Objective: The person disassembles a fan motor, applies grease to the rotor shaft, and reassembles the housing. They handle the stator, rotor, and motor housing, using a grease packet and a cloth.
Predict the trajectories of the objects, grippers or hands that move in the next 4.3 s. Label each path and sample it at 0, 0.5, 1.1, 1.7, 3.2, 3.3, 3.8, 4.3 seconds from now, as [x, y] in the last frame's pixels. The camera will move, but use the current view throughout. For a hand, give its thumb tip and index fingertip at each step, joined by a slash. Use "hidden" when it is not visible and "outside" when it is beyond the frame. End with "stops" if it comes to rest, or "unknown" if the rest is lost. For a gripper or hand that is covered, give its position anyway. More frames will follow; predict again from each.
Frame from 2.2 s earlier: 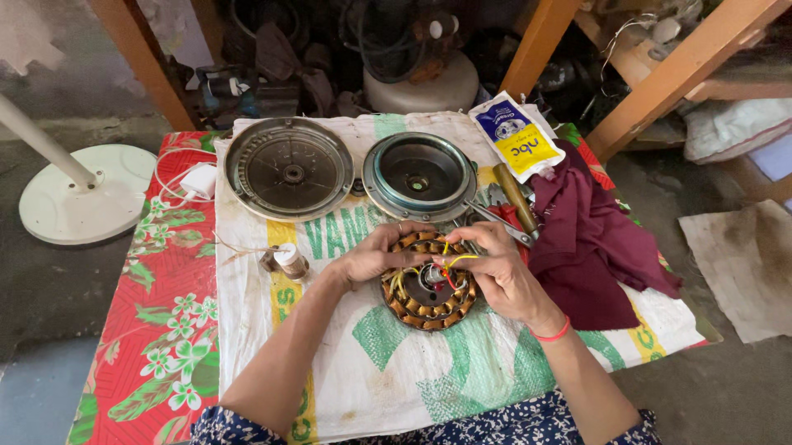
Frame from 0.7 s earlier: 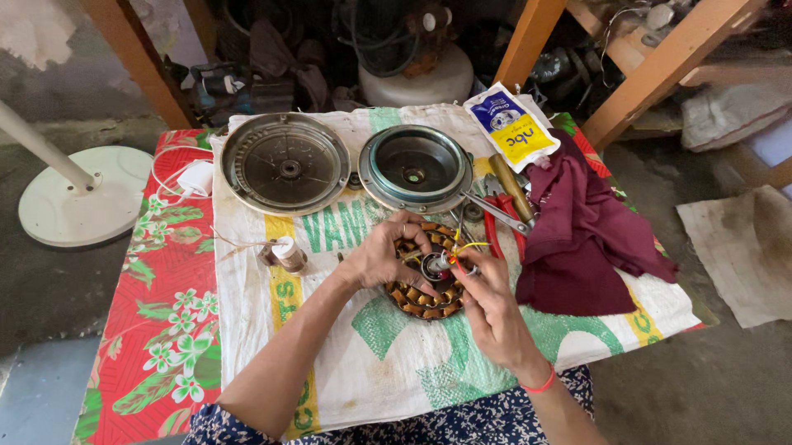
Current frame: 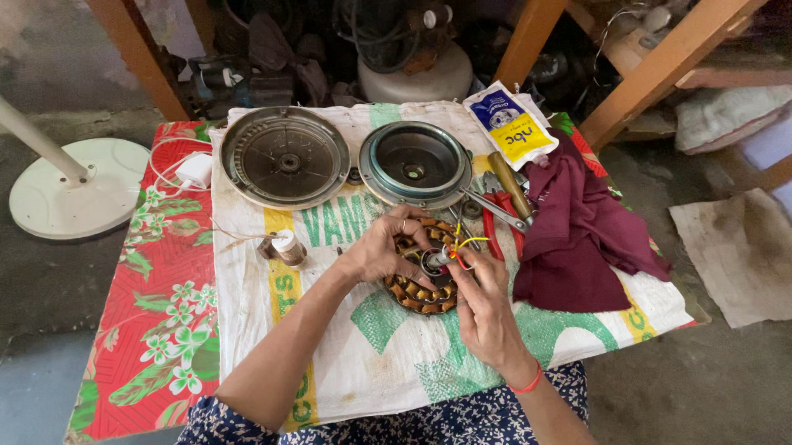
right hand: [463, 291]/[452, 261] [460, 300]/[455, 261] [457, 304]/[457, 258] [451, 301]/[453, 262] [446, 295]/[454, 250] [446, 296]/[454, 251] [444, 292]/[453, 243] [442, 289]/[454, 241]

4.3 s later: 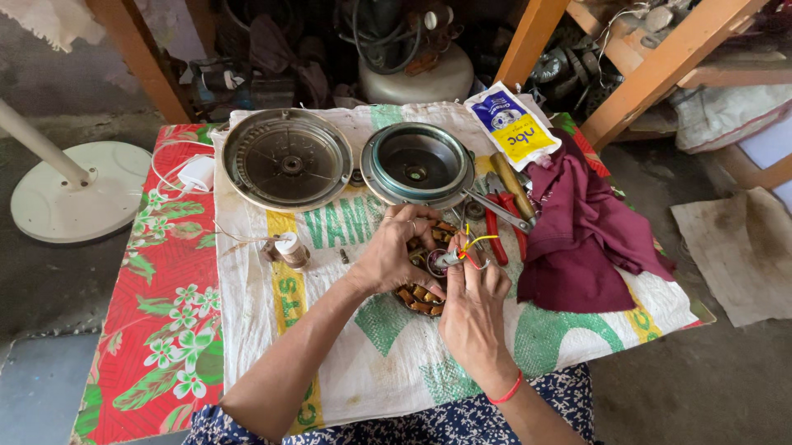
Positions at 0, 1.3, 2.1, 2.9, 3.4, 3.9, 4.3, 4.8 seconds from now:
left hand: [436, 295]/[427, 252] [438, 292]/[436, 250] [429, 289]/[435, 250] [432, 289]/[444, 249] [431, 289]/[439, 251] [429, 290]/[433, 251] [425, 291]/[440, 249] [426, 291]/[444, 247]
right hand: [446, 289]/[458, 240] [440, 284]/[462, 255] [472, 295]/[460, 255] [468, 297]/[460, 263] [467, 298]/[457, 261] [462, 299]/[448, 266] stops

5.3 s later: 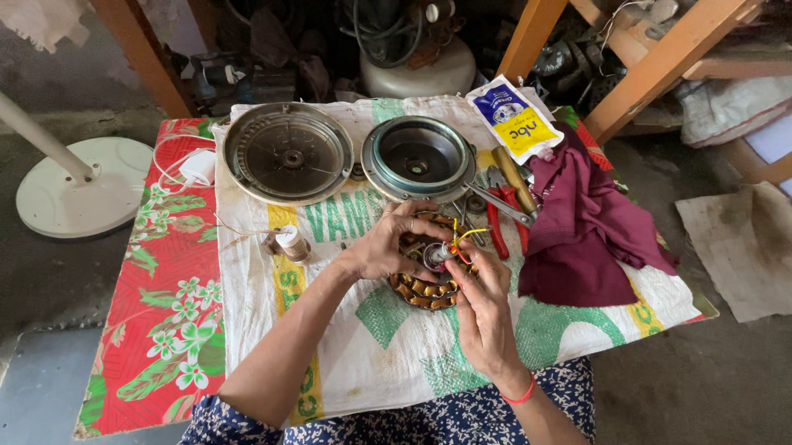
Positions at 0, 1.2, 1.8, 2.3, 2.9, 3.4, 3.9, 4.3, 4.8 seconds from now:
left hand: [429, 286]/[447, 238] [433, 283]/[448, 240] [430, 282]/[447, 242] [430, 286]/[447, 235] [434, 285]/[429, 245] [432, 282]/[446, 241] [429, 289]/[427, 241] [437, 286]/[425, 249] [434, 280]/[439, 244]
right hand: [464, 294]/[448, 259] [464, 297]/[451, 260] [462, 298]/[447, 262] [480, 299]/[474, 255] [452, 296]/[452, 259] [453, 298]/[456, 260] [455, 299]/[457, 258] [450, 299]/[459, 257] [448, 302]/[458, 260]

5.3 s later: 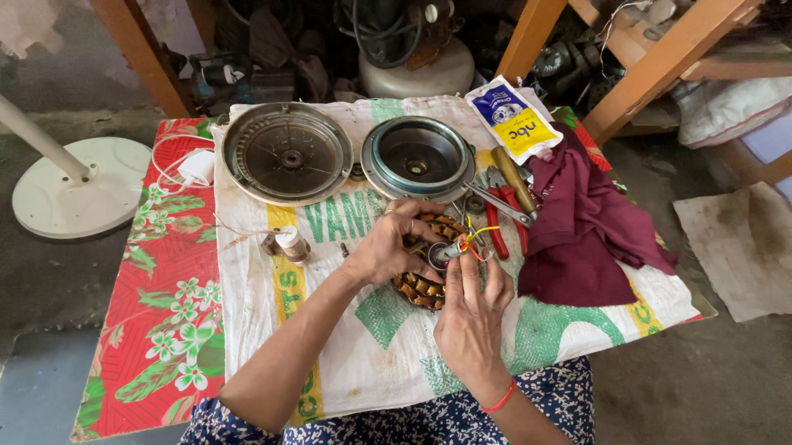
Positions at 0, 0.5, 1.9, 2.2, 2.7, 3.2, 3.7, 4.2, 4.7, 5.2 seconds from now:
copper-wound fan stator with shaft and wires: [433, 262] [433, 263] [434, 259] [433, 263] [429, 243] stops
left hand: [432, 282]/[443, 242] [431, 283]/[442, 237] [437, 278]/[444, 237] [427, 286]/[439, 243] [428, 266]/[430, 222] [428, 266]/[433, 217] [427, 266]/[430, 224] [428, 265]/[432, 221] [425, 267]/[431, 218] [433, 269]/[417, 221]
right hand: [449, 302]/[457, 261] [452, 301]/[459, 260] [454, 300]/[463, 256] [487, 276]/[499, 239] [476, 232]/[477, 196] [474, 220]/[460, 196] [464, 236]/[445, 226] [462, 245]/[446, 238] [463, 252]/[445, 238] [462, 253]/[444, 238]

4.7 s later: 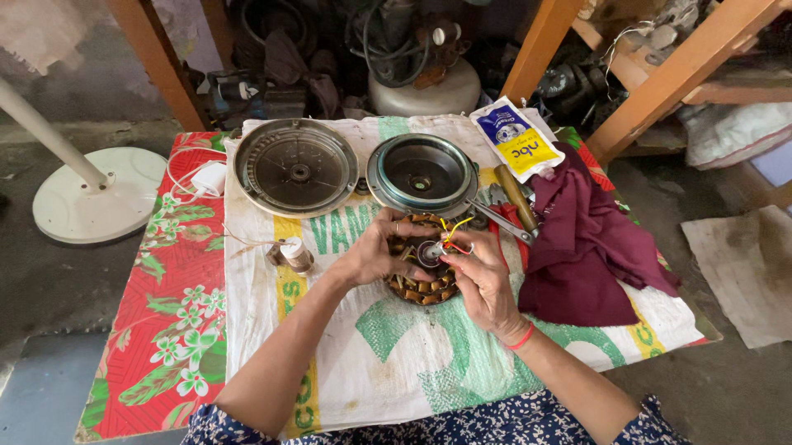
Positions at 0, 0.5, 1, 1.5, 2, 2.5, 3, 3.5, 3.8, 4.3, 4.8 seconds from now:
left hand: [423, 284]/[431, 235] [432, 286]/[417, 238] [434, 285]/[418, 239] [439, 277]/[421, 243] [435, 283]/[418, 243] [439, 283]/[418, 240] [440, 283]/[422, 240] [440, 276]/[429, 237] [434, 280]/[437, 229] stops

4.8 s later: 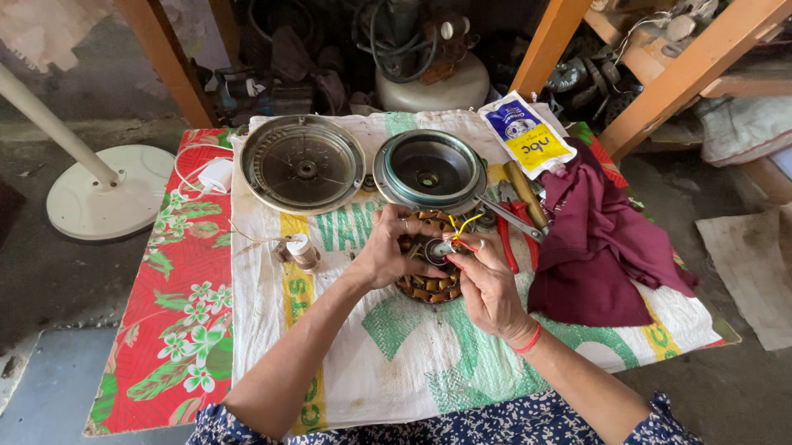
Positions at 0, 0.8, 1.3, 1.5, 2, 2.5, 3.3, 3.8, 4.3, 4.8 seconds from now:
right hand: [467, 270]/[448, 255] [481, 268]/[463, 253] [436, 280]/[428, 262] [432, 279]/[426, 256] [465, 282]/[437, 265] [450, 276]/[426, 258] [476, 268]/[451, 253] [477, 264]/[460, 239] [465, 276]/[449, 257] [477, 268]/[463, 246]

